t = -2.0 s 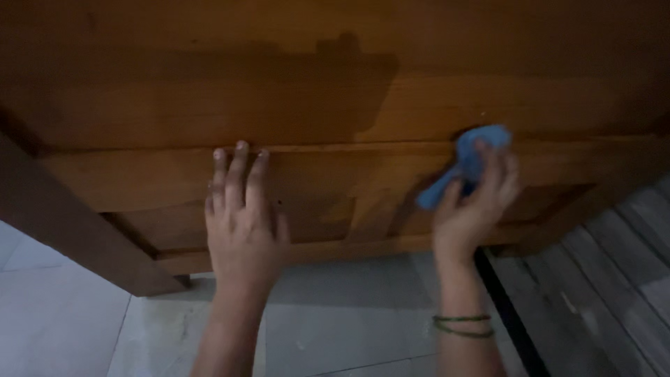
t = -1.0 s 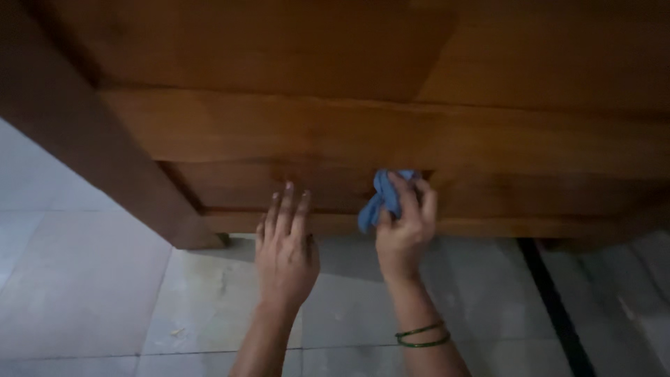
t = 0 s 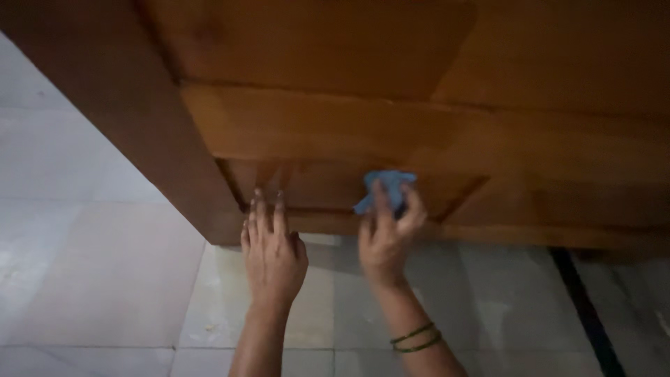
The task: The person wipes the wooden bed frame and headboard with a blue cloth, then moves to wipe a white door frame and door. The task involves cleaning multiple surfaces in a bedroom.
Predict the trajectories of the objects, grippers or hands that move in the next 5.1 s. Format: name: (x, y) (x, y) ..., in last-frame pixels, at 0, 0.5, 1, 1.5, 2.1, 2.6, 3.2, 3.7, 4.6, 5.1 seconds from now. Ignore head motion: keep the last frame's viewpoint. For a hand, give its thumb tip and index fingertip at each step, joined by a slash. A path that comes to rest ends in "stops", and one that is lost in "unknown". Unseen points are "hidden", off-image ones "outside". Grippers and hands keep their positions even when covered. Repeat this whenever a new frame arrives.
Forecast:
blue cloth: (385, 190) (241, 186) (383, 221) (331, 216) (457, 243) (473, 258) (628, 208) (572, 217) (577, 245) (633, 253)
left hand: (290, 235)/(278, 194) (258, 246)/(239, 221) (284, 259)/(274, 224) (283, 258)/(276, 221) (393, 250)/(387, 211) (469, 243)/(454, 228) (532, 251)/(518, 191) (524, 243)/(521, 188) (527, 258)/(509, 195) (565, 276)/(578, 237)
right hand: (372, 211)/(380, 182) (240, 218)/(229, 197) (387, 242)/(374, 232) (322, 233)/(307, 219) (461, 254)/(456, 225) (472, 244)/(479, 221) (616, 218)/(648, 199) (571, 231)/(583, 209) (601, 239)/(589, 235) (641, 269)/(642, 242)

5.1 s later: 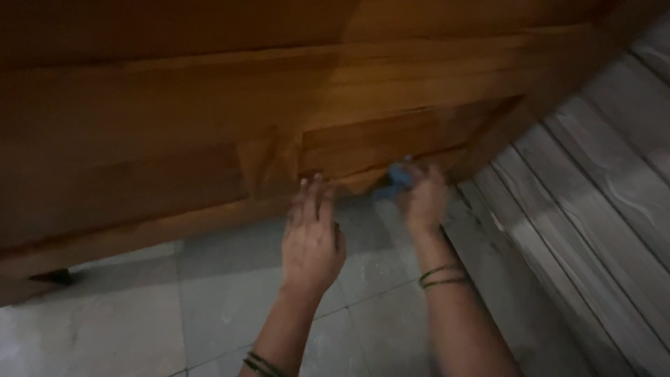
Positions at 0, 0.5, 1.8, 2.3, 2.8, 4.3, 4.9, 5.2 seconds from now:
blue cloth: (399, 178) (360, 177) (464, 144) (411, 160) (411, 159) (467, 172) (461, 165) (472, 152)
left hand: (329, 228)/(327, 185) (328, 221)/(327, 182) (325, 206)/(326, 182) (324, 206)/(327, 177) (324, 204)/(329, 180) (414, 198)/(407, 162) (416, 197)/(410, 159) (417, 200)/(417, 160)
right hand: (407, 191)/(403, 166) (367, 186)/(367, 161) (454, 156)/(458, 150) (404, 173)/(409, 163) (407, 171)/(409, 164) (478, 159)/(491, 146) (453, 166)/(477, 157) (460, 166)/(468, 147)

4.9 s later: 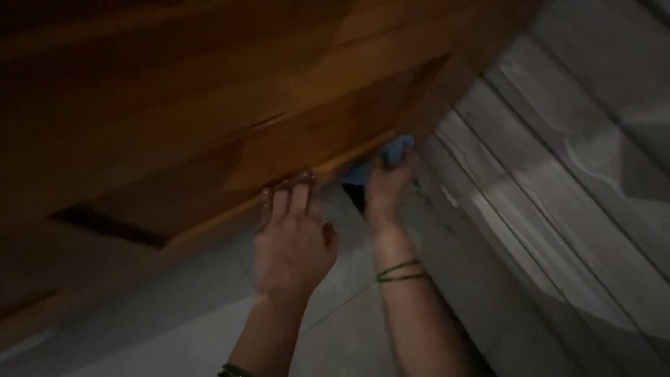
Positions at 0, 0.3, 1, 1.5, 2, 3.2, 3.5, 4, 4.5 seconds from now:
blue cloth: (388, 156) (392, 142) (222, 221) (182, 233) hidden (109, 253) (40, 248) (52, 301) outside
left hand: (326, 224)/(308, 174) (325, 231)/(315, 175) (64, 357)/(25, 303) outside unknown
right hand: (378, 159)/(405, 142) (381, 162)/(386, 137) (232, 227)/(222, 219) (177, 234)/(179, 209) unknown

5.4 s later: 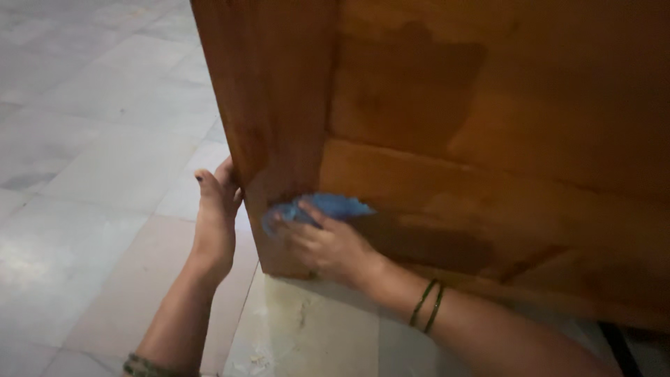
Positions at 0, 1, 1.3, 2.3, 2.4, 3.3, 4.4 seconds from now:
blue cloth: (312, 210) (323, 167) outside outside outside (289, 193) (299, 256)
left hand: (197, 172)/(245, 146) (201, 121)/(212, 101) (205, 127)/(214, 99) (196, 110)/(221, 86) (188, 110)/(222, 86) (187, 197)/(225, 181) (218, 219)/(249, 206)
right hand: (304, 248)/(289, 228) (290, 189)/(273, 175) (297, 25)/outside unknown

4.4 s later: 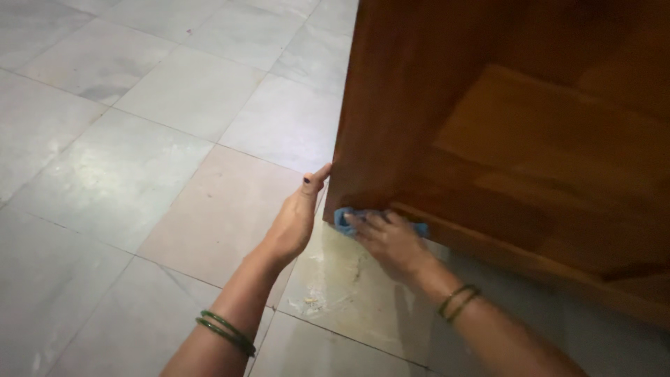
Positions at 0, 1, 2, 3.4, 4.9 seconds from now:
blue cloth: (364, 221) (337, 204) (361, 176) outside hidden
left hand: (309, 173)/(332, 163) (316, 181)/(325, 170) (331, 202)/(321, 174) outside (594, 7)/outside
right hand: (370, 243)/(359, 234) (341, 220)/(321, 208) (373, 201)/(372, 187) outside unknown

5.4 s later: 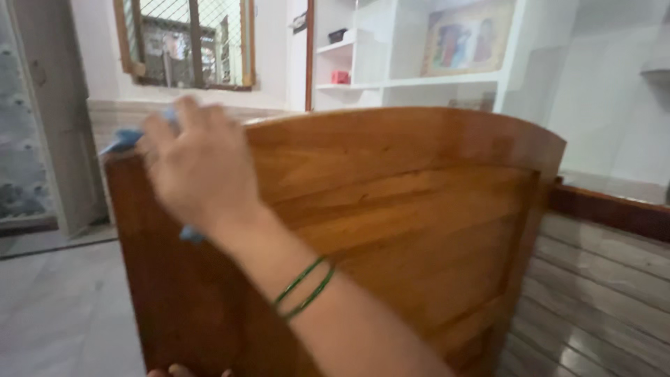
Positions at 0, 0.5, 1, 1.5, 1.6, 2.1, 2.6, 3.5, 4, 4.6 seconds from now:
blue cloth: (152, 141) (257, 142) (223, 165) (196, 189) (219, 187) (149, 175) (149, 205) (157, 242) (160, 259) (164, 227)
right hand: (144, 143)/(156, 138) (251, 138)/(254, 126) (223, 149)/(224, 144) (204, 193)/(191, 179) (249, 200)/(227, 194) (141, 177)/(133, 162) (131, 246)/(136, 245) unknown

